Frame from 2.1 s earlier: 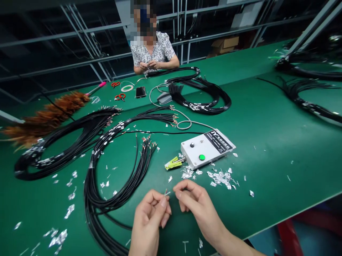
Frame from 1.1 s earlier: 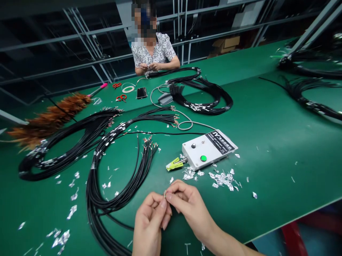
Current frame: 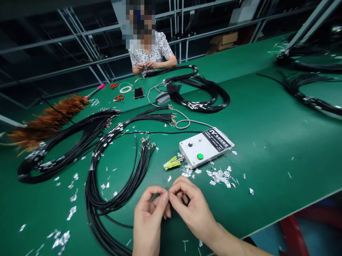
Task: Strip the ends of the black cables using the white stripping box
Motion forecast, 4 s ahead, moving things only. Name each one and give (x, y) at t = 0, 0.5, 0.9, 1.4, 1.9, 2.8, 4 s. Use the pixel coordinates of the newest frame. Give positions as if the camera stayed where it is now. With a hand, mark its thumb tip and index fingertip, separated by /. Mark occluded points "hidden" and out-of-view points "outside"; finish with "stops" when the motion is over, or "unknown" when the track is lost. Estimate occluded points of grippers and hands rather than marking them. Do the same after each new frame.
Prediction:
black cable: (164, 197) (161, 196) (163, 197) (163, 196) (166, 196) (161, 198) (158, 171)
left hand: (168, 191)/(165, 194) (165, 189)/(164, 195) (173, 193)/(171, 188) (164, 189)/(165, 193) (172, 191)/(171, 191) (165, 193)/(164, 197) (162, 167)/(162, 172)
right hand: (168, 192)/(170, 201) (168, 193)/(169, 203) (170, 193)/(169, 200) (170, 192)/(171, 202) (171, 192)/(171, 199) (175, 191)/(172, 195) (173, 159)/(176, 163)

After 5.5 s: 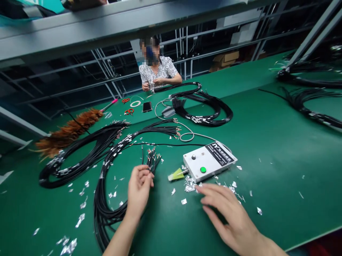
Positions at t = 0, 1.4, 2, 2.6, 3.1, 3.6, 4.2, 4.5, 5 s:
black cable: hidden (161, 242) (150, 225) (166, 208) (164, 209) (165, 205) (163, 202) (166, 203) (162, 182)
left hand: (150, 170)/(147, 167) (155, 241)/(161, 248) (152, 224)/(158, 228) (171, 206)/(171, 215) (168, 208)/(171, 218) (170, 201)/(172, 201) (167, 198)/(168, 205) (168, 198)/(170, 208) (165, 178)/(165, 184)
right hand: (209, 203)/(202, 202) (198, 218)/(191, 221) outside/(163, 248) (167, 199)/(170, 203) (165, 199)/(167, 202) (166, 202)/(173, 207) (175, 198)/(176, 195) (174, 194)/(181, 198) (179, 172)/(180, 174)

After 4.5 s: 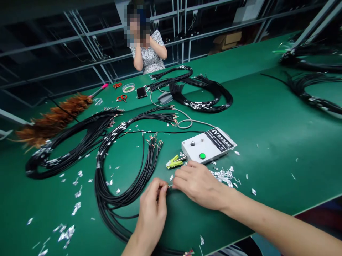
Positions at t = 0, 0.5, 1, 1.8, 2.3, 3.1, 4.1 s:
black cable: (164, 189) (159, 169) (161, 168) (161, 169) (161, 169) (157, 176) (145, 178)
left hand: (166, 185)/(168, 194) (162, 166)/(163, 171) (163, 165)/(164, 170) (164, 164)/(165, 169) (163, 164)/(165, 169) (159, 173)/(160, 177) (152, 174)/(154, 175)
right hand: (172, 180)/(178, 184) (176, 159)/(178, 161) (177, 159)/(178, 161) (177, 158)/(178, 161) (177, 161)/(178, 159) (207, 169)/(201, 169) (181, 184)/(181, 189)

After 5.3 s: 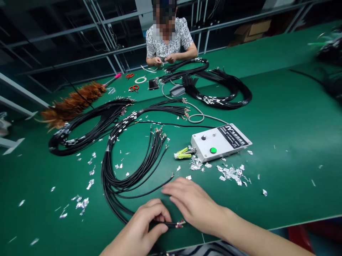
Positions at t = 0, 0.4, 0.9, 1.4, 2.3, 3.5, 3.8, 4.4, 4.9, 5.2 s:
black cable: (159, 187) (156, 174) (167, 167) stops
black cable: (168, 224) (165, 209) (168, 188) (154, 206) (170, 184) (167, 181) (168, 181) (172, 179) stops
left hand: (164, 225)/(168, 227) (166, 207)/(167, 210) (166, 185)/(169, 188) (146, 168)/(146, 158) (173, 182)/(174, 184) (170, 180)/(170, 180) (170, 181)/(173, 172) (175, 176)/(177, 180) (176, 172)/(175, 180) (176, 179)/(180, 184)
right hand: (173, 195)/(162, 191) (155, 176)/(146, 173) (171, 189)/(172, 184) (163, 211)/(162, 206) (181, 178)/(179, 176) (174, 176)/(174, 179) (170, 178)/(172, 184) (178, 176)/(179, 185) (183, 176)/(181, 176) (180, 176)/(182, 184)

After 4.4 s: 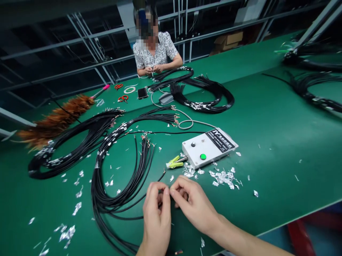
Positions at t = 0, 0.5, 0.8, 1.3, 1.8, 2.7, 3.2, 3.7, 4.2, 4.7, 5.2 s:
black cable: (165, 192) (163, 191) (166, 192) (164, 189) (156, 176) (161, 172) (162, 171) (162, 171) stops
left hand: (168, 189)/(170, 193) (168, 184)/(169, 193) (170, 192)/(174, 196) (170, 183)/(168, 191) (160, 173)/(160, 178) (164, 166)/(165, 170) stops
right hand: (171, 188)/(173, 198) (176, 187)/(175, 187) (173, 187)/(176, 196) (178, 183)/(179, 188) (178, 170)/(180, 172) (178, 159)/(181, 163) (178, 160)/(180, 163) (178, 159)/(179, 163) (178, 158)/(179, 163) (178, 159)/(178, 163) (213, 168)/(205, 166)

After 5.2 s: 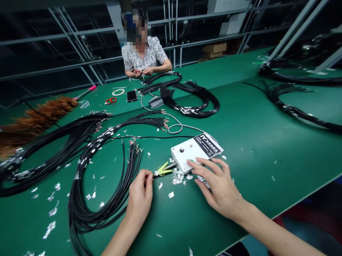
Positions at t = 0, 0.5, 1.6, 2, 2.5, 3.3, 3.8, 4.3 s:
black cable: (150, 176) (138, 185) (104, 169) hidden hidden hidden hidden hidden
black cable: hidden hidden (150, 246) (150, 226) (156, 215) (148, 216) (145, 214) (145, 214)
left hand: (153, 175)/(153, 180) (143, 184)/(141, 182) (115, 170)/(110, 170) (146, 231)/(150, 226) (154, 220)/(160, 219) (146, 212)/(146, 201) (145, 211)/(143, 202) (145, 212)/(145, 200)
right hand: (200, 174)/(193, 173) (194, 185)/(184, 182) (160, 235)/(158, 244) (159, 218)/(156, 225) (163, 210)/(162, 210) (152, 210)/(152, 210) (144, 208)/(150, 216) (144, 210)/(149, 214)

